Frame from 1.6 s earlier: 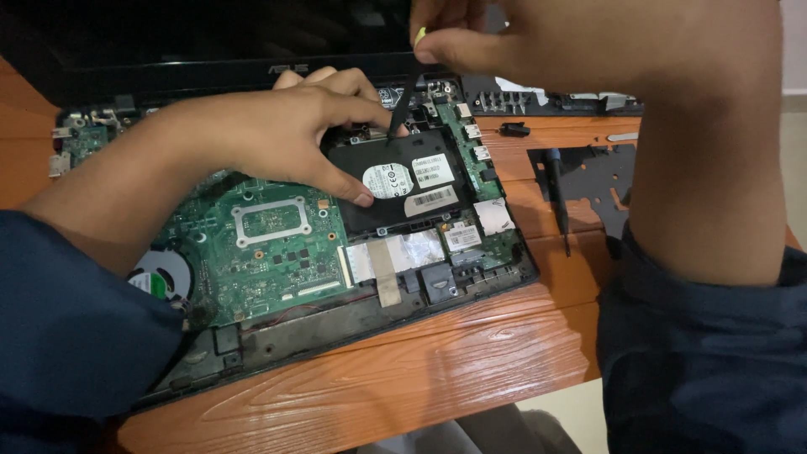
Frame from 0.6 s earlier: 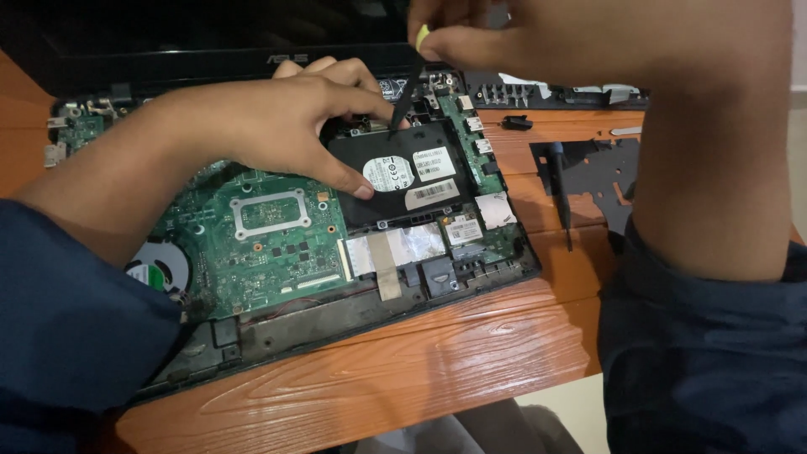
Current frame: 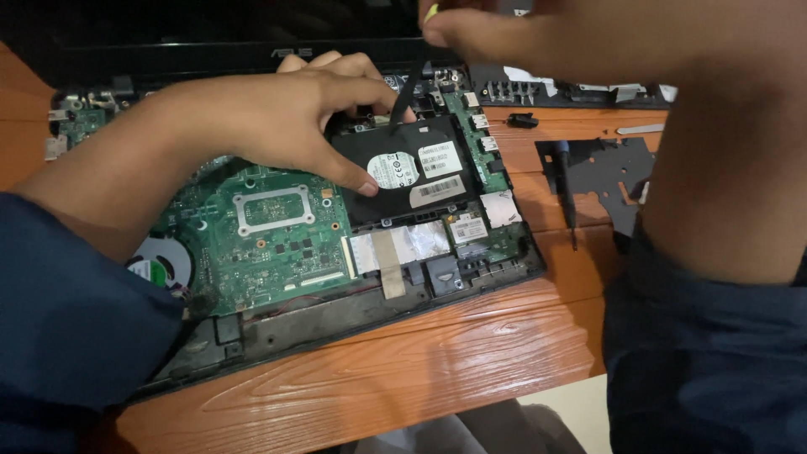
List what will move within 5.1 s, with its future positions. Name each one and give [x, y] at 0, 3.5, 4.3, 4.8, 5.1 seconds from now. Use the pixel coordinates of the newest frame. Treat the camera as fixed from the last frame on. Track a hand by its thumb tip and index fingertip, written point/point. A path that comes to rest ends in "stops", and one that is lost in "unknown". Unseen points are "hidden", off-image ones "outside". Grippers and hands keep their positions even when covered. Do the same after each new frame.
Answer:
black screwdriver with yellow cap: [411, 78] [413, 119] [407, 178] stops
left hand: [371, 193]/[400, 120] [365, 216]/[403, 121] [365, 236]/[411, 136] [366, 235]/[407, 132] [367, 235]/[408, 140]
right hand: [591, 76]/[595, 66] [430, 95]/[415, 75] [424, 159]/[402, 133] [417, 162]/[403, 139] [414, 159]/[404, 141]

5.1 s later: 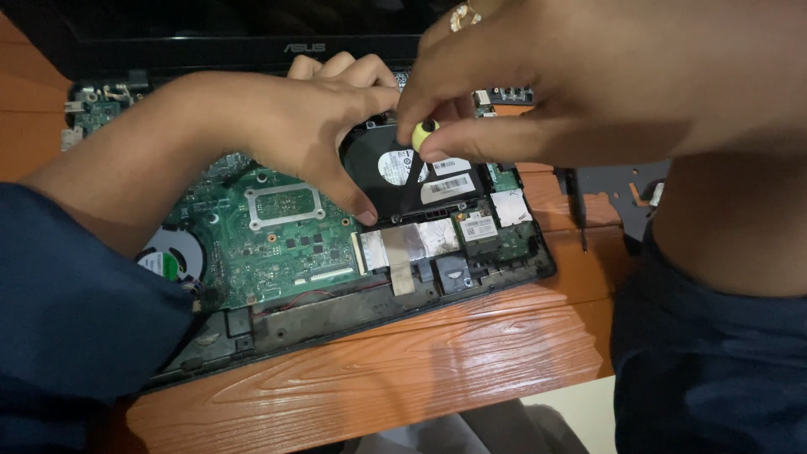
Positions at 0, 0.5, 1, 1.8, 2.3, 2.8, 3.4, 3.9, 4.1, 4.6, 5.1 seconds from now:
black screwdriver with yellow cap: [412, 174] [413, 169] [413, 170] [420, 160] [420, 176] [424, 163] [428, 155] [422, 166] [424, 167] [423, 176] [413, 183]
left hand: [372, 227]/[414, 134] [371, 226]/[416, 131] [369, 226]/[415, 132] [414, 206]/[432, 197] [414, 222]/[452, 186] [423, 212]/[433, 189] [439, 202]/[421, 174] [415, 207]/[427, 186] [421, 213]/[423, 183] [416, 226]/[412, 198] [409, 231]/[416, 216]
right hand: [422, 149]/[411, 132] [426, 149]/[415, 122] [421, 157]/[437, 129] [437, 131]/[399, 142] [444, 142]/[437, 137] [439, 144]/[425, 117] [433, 147]/[430, 114] [437, 150]/[426, 135] [435, 143]/[424, 130] [431, 147]/[424, 138] [667, 126]/[632, 135]

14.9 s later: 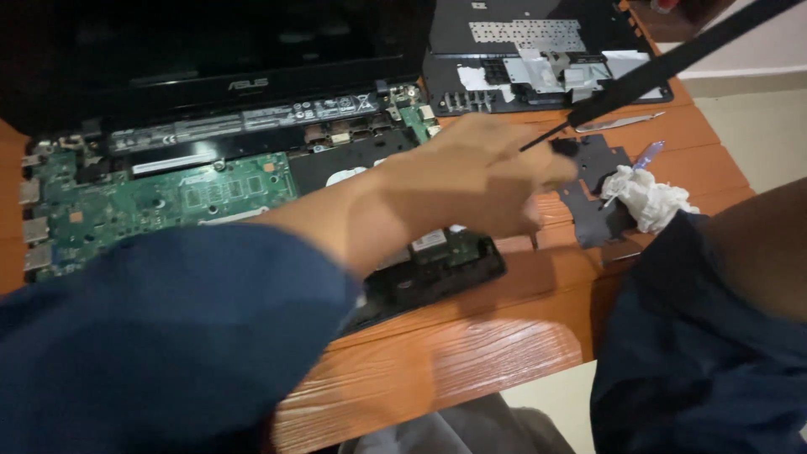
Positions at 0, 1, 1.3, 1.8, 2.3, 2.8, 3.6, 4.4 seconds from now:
black screwdriver with yellow cap: hidden hidden [438, 151] [448, 175] [438, 182] [437, 183] [489, 207] [488, 212]
left hand: [516, 209]/[520, 198] [368, 123]/[371, 129] [381, 181]/[401, 178] [409, 193]/[417, 203] [404, 215]/[415, 209] [410, 226]/[429, 207] [441, 243]/[468, 217] [458, 211]/[482, 219]

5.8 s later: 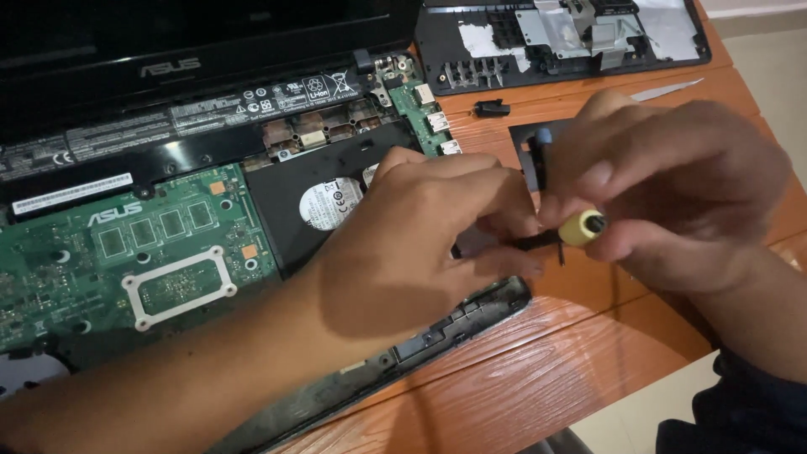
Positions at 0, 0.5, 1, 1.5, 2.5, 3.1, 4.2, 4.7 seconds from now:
black screwdriver with yellow cap: [536, 241] [533, 248] [534, 248] [534, 249] [577, 217] [633, 159] [732, 61] [587, 51]
left hand: [549, 276]/[532, 238] [545, 281]/[547, 240] [535, 283]/[546, 238] [528, 279]/[526, 251] [477, 272]/[493, 256] [452, 262]/[461, 266] [570, 123]/[566, 143] [381, 260]/[379, 147]
right hand: [595, 242]/[585, 196] [589, 269]/[579, 221] [573, 264]/[581, 206] [579, 256]/[581, 202] [647, 187]/[655, 147] [746, 102]/[737, 67] outside/[803, 4] outside

